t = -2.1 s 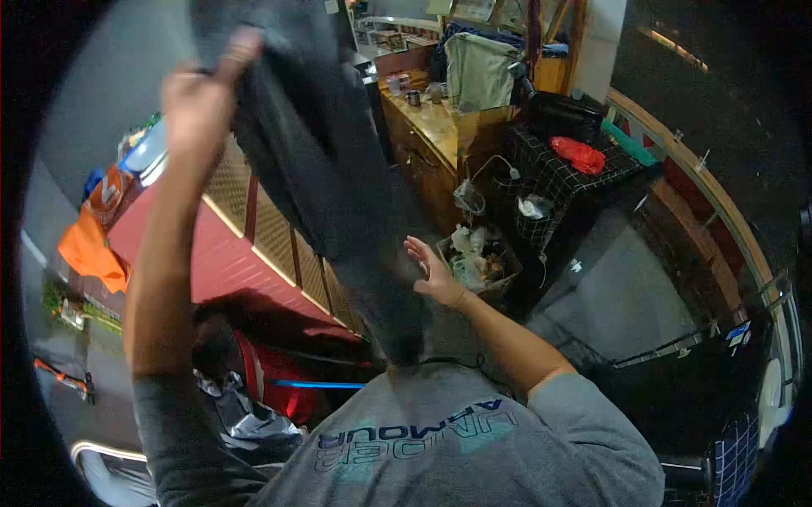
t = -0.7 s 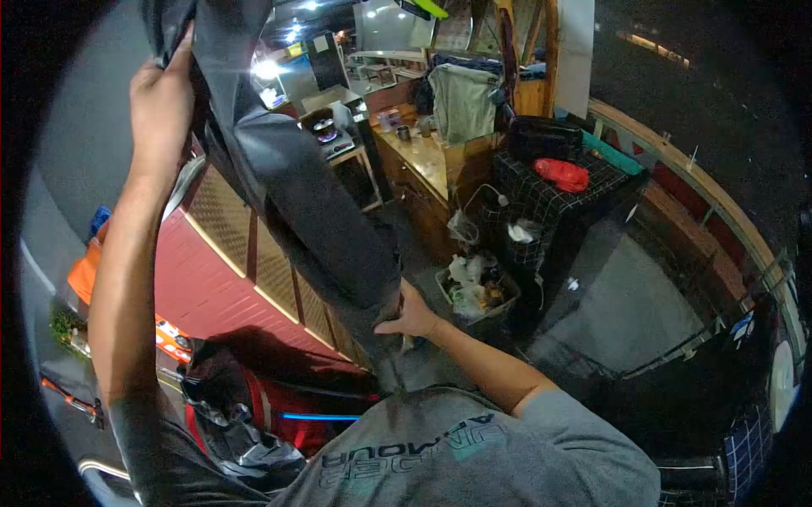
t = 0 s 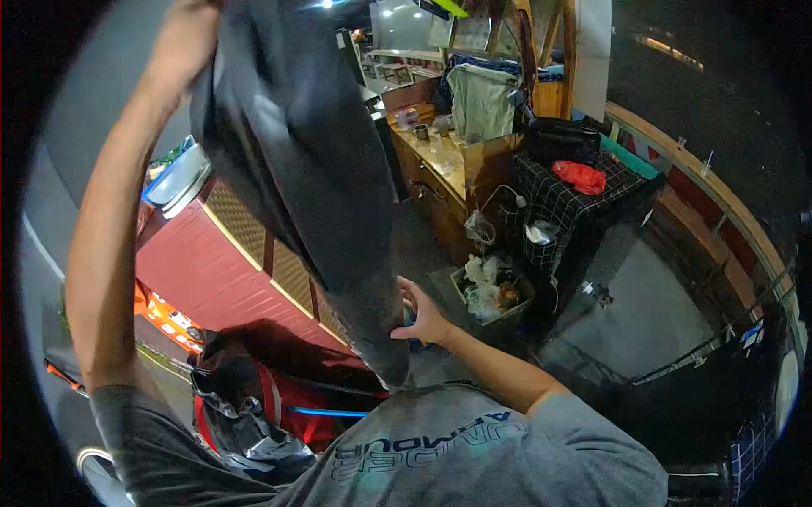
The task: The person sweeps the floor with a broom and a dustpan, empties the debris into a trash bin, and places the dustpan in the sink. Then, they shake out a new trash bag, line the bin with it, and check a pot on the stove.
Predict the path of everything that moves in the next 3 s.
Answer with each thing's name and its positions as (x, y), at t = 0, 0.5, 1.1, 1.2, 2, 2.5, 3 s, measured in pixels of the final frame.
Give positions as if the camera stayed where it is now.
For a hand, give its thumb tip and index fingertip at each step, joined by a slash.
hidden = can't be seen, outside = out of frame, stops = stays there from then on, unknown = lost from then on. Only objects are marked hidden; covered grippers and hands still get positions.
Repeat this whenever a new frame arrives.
black trash bag: (311, 165) (328, 148) (332, 223) (336, 208) (254, 275) (159, 307) (185, 217)
printed plastic pack of trash bags: (378, 336) (379, 336) (376, 345) (372, 338) (366, 336) (298, 398) (291, 396)
left hand: (188, 3)/(191, 12) (240, 6)/(235, 26) (240, 226)/(197, 190) (325, 296)/(265, 249) (385, 345)/(345, 308) (321, 388)/(276, 376) (307, 388)/(279, 380)
right hand: (392, 337)/(395, 278) (394, 337)/(400, 286) (320, 174)/(332, 156) (318, 134)/(325, 127) (124, 202)/(155, 196) (71, 205)/(92, 184) unknown

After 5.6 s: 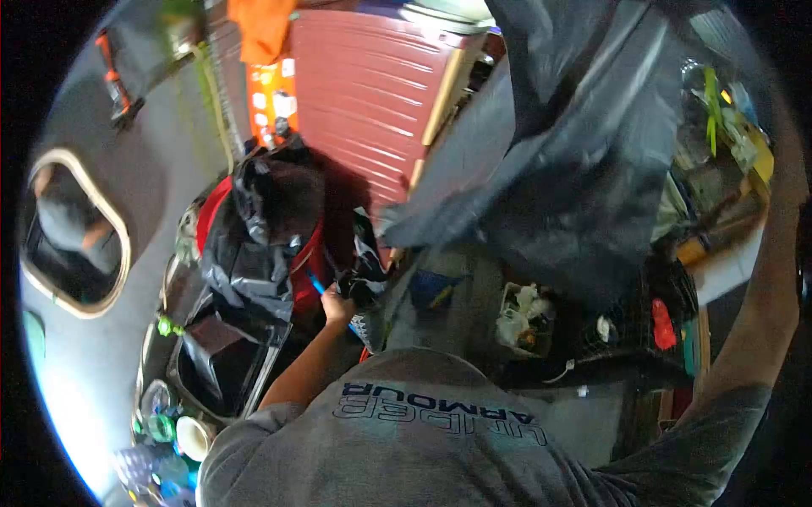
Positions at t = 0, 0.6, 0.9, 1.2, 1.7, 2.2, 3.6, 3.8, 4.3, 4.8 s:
black trash bag: (571, 152) (266, 126) (227, 167) (250, 194) stops
printed plastic pack of trash bags: (362, 285) (326, 339) (308, 342) (323, 333) (421, 280) (502, 291) (540, 289) (553, 290) (637, 304) (560, 316)
left hand: (350, 297)/(349, 282) (312, 358)/(309, 343) (299, 359)/(293, 341) (308, 348)/(307, 331) (402, 276)/(409, 259) (520, 310)/(551, 259) (513, 346)/(503, 279) (509, 349)/(512, 312) (551, 343)/(556, 328) (572, 343)/(578, 340)

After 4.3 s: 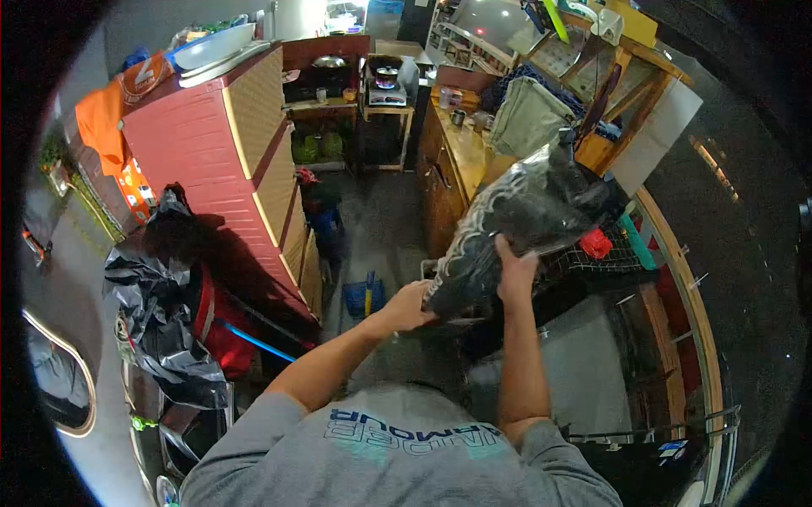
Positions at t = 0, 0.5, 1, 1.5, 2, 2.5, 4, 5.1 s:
printed plastic pack of trash bags: (514, 228) (430, 278) (288, 319) (282, 440) hidden hidden hidden hidden
blue dustpan with yellow handle: (363, 297) (363, 297) (363, 297) (363, 297) (363, 297) (363, 297) (355, 283) (332, 219)
left hand: (437, 308)/(438, 291) (447, 302)/(452, 296) (278, 332)/(266, 330) (284, 450)/(286, 446) (263, 466)/(266, 465) (257, 460)/(260, 458) (370, 264)/(375, 258) (367, 176)/(363, 180)
right hand: (499, 237)/(504, 231) (455, 279)/(457, 277) (310, 352)/(304, 337) (282, 424)/(284, 414) (336, 400)/(340, 390) (364, 396)/(371, 386) (486, 367)/(486, 373) (439, 250)/(436, 249)

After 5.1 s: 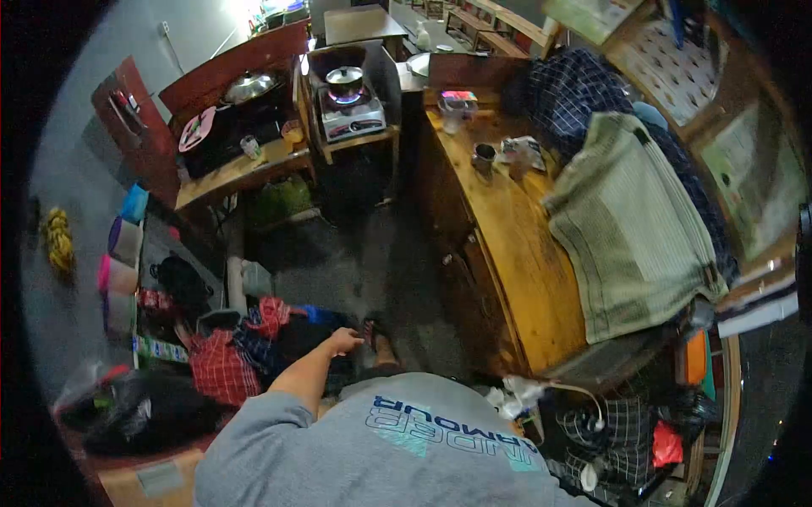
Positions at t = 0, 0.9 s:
left hand: (364, 342)/(359, 338) (337, 101)/(331, 104)
right hand: (489, 427)/(485, 422) (436, 197)/(439, 204)

